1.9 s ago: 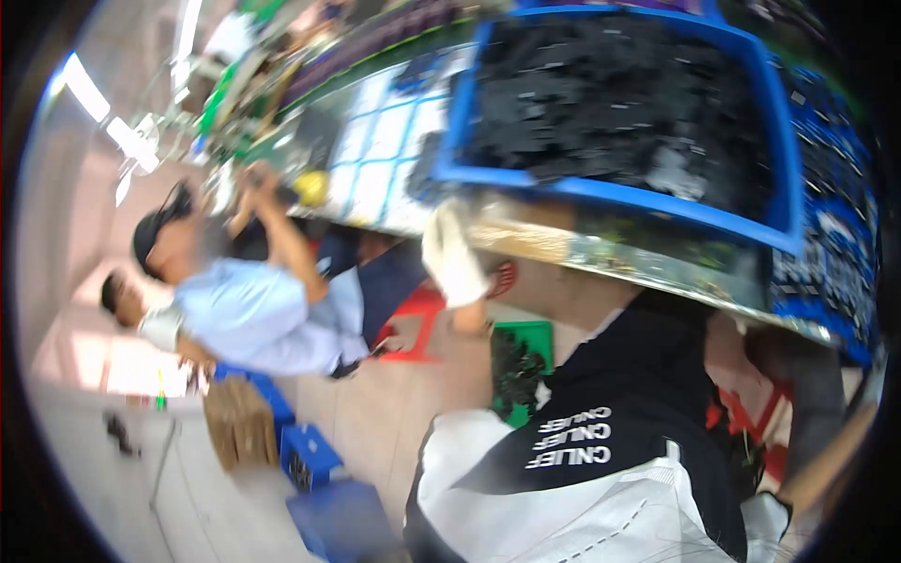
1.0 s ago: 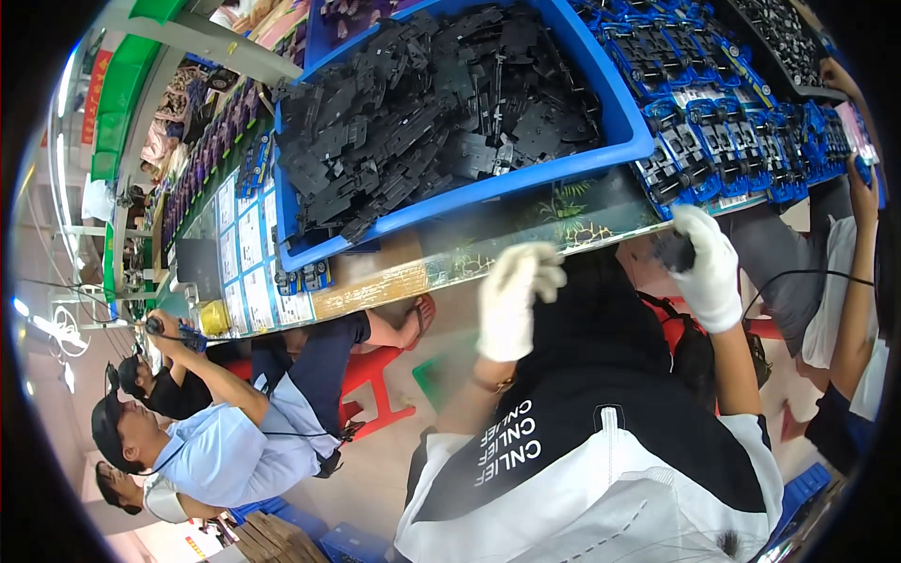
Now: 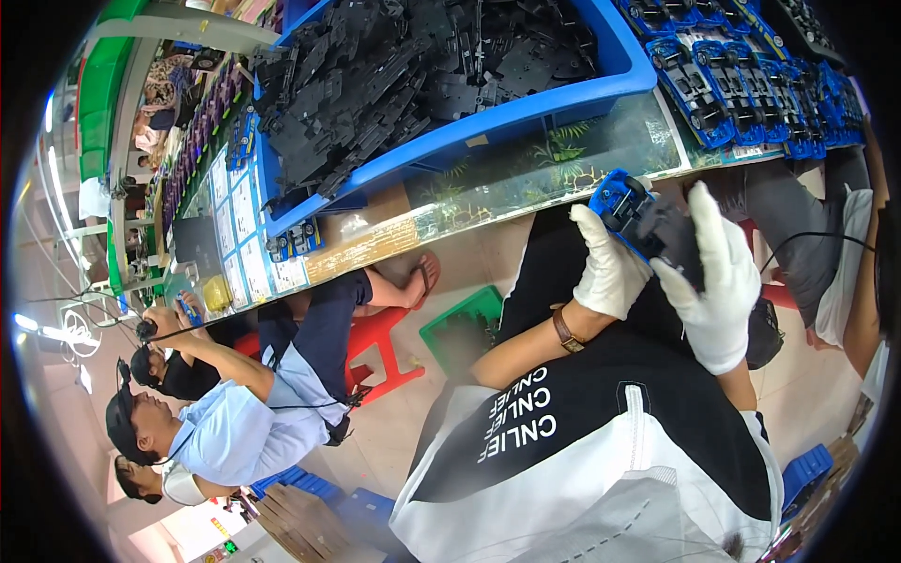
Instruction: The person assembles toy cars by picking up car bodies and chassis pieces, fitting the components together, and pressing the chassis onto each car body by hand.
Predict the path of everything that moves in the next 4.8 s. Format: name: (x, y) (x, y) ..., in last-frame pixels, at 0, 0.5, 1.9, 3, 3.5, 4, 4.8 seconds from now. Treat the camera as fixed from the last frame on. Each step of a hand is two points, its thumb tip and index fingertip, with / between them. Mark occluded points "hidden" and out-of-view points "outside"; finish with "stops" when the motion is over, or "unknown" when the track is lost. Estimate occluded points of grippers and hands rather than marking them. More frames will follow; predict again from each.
blue toy car body: (636, 221) (622, 221) (580, 202) (558, 218) (423, 254) (239, 280) (243, 238)
black chassis plate: (670, 239) (621, 221) (573, 214) (550, 225) (411, 263) (237, 279) hidden
left hand: (563, 214)/(640, 182) (626, 230)/(633, 184) (587, 212)/(575, 159) (558, 220)/(545, 180) (376, 256)/(411, 229) (258, 247)/(257, 242) (526, 209)/(557, 213)
right hand: (665, 263)/(702, 191) (638, 251)/(634, 190) (642, 240)/(645, 191) (626, 241)/(618, 201) (619, 175)/(597, 154) (661, 211)/(646, 203) (648, 175)/(659, 152)

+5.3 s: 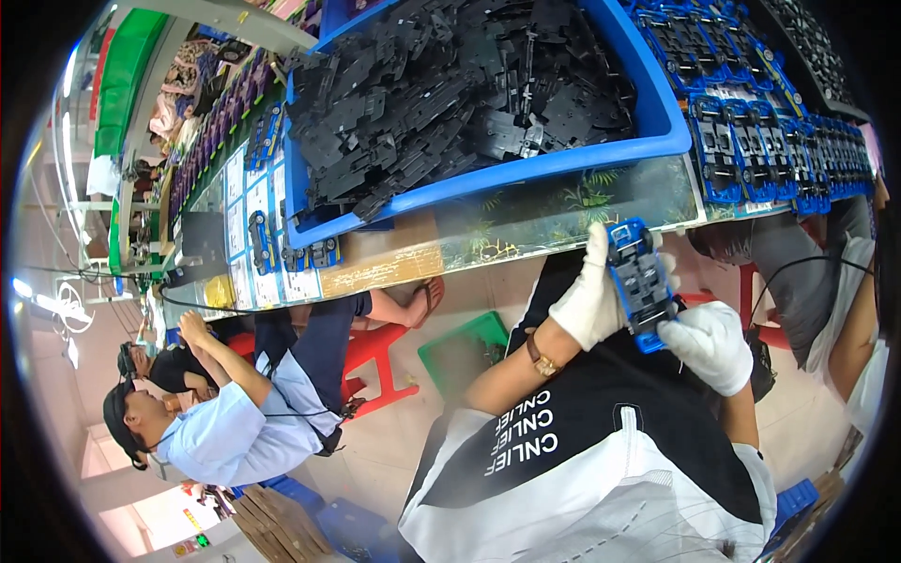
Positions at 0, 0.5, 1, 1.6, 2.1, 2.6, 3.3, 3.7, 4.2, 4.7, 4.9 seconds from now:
blue toy car body: (641, 284) (570, 281) (555, 274) (528, 269) (574, 272) (568, 264) (561, 251) (557, 250) (569, 249) (578, 250) (564, 249)
black chassis plate: hidden hidden (595, 15) (605, 203) (600, 226) (665, 249) (574, 269) (569, 262) (580, 255) (579, 252) (563, 255)
left hand: (586, 224)/(656, 239) (572, 273)/(575, 229) (551, 257)/(559, 217) (536, 264)/(529, 179) (560, 256)/(559, 201) (470, 232)/(548, 192) (480, 253)/(545, 200) (479, 258)/(544, 200) (496, 269)/(558, 198) (578, 238)/(564, 199) (554, 237)/(544, 196)
right hand: (671, 350)/(668, 333) (603, 59)/(627, 45) (629, 35)/(656, 48) (652, 211)/(658, 216) (619, 251)/(611, 207) (665, 292)/(694, 231) (599, 309)/(585, 266) (592, 300)/(578, 255) (603, 292)/(590, 249) (608, 282)/(597, 243) (632, 285)/(646, 224)

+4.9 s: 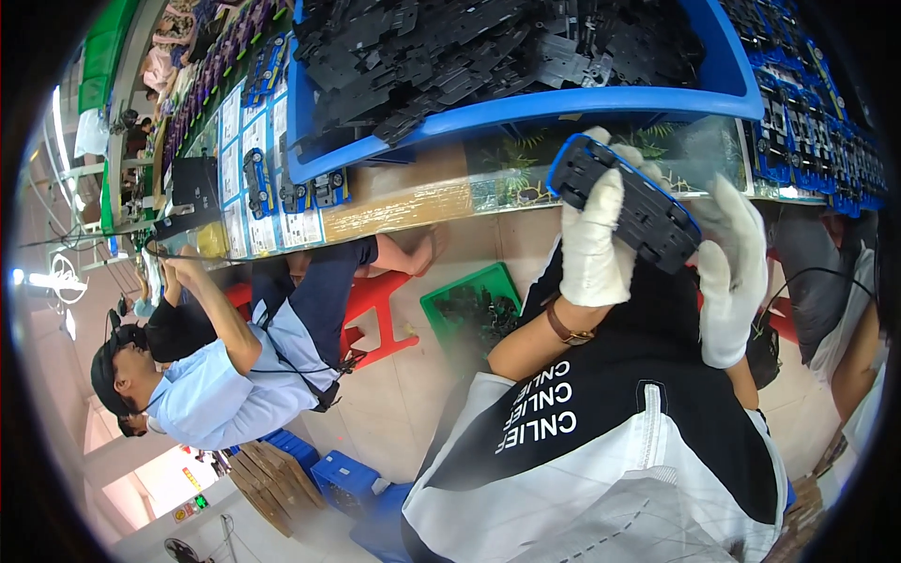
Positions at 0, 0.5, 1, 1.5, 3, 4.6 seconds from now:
blue toy car body: (624, 200) (635, 202) (639, 207) (644, 215) (611, 230) (556, 245)
black chassis plate: (622, 205) (626, 211) (630, 219) (631, 229) (607, 235) (571, 239)
left hand: (618, 184)/(601, 137) (622, 191)/(599, 143) (602, 183)/(610, 149) (616, 195)/(617, 163) (604, 206)/(587, 181) (553, 226)/(554, 203)
right hand: (696, 250)/(712, 186) (667, 256)/(671, 193) (662, 270)/(679, 200) (664, 270)/(676, 202) (627, 243)/(639, 204) (626, 269)/(627, 207)

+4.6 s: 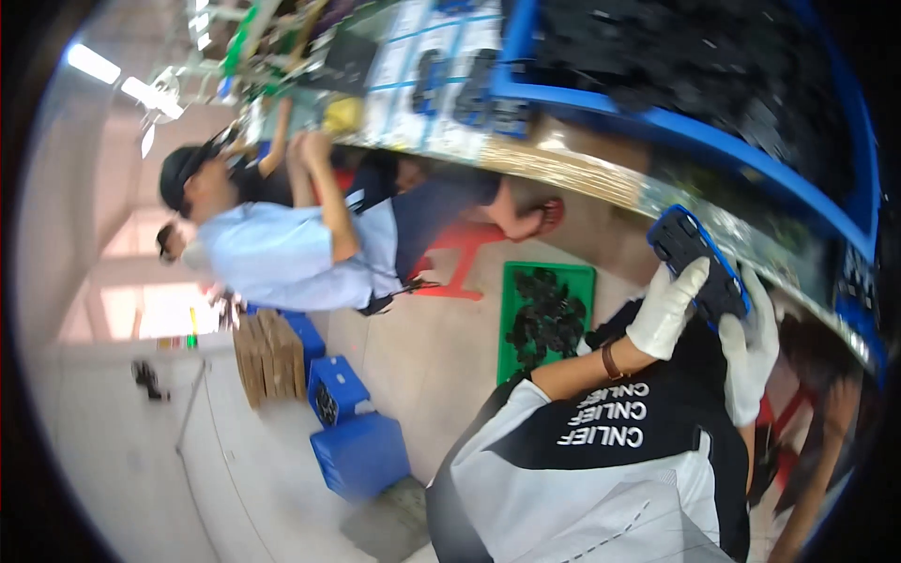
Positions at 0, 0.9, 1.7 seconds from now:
blue toy car body: (701, 267) (346, 114) (417, 77)
left hand: (693, 253)/(694, 235) (348, 116)/(340, 108) (729, 303)/(752, 279)
right hand: (730, 320)/(747, 270) (784, 320)/(788, 303) (792, 377)/(803, 380)

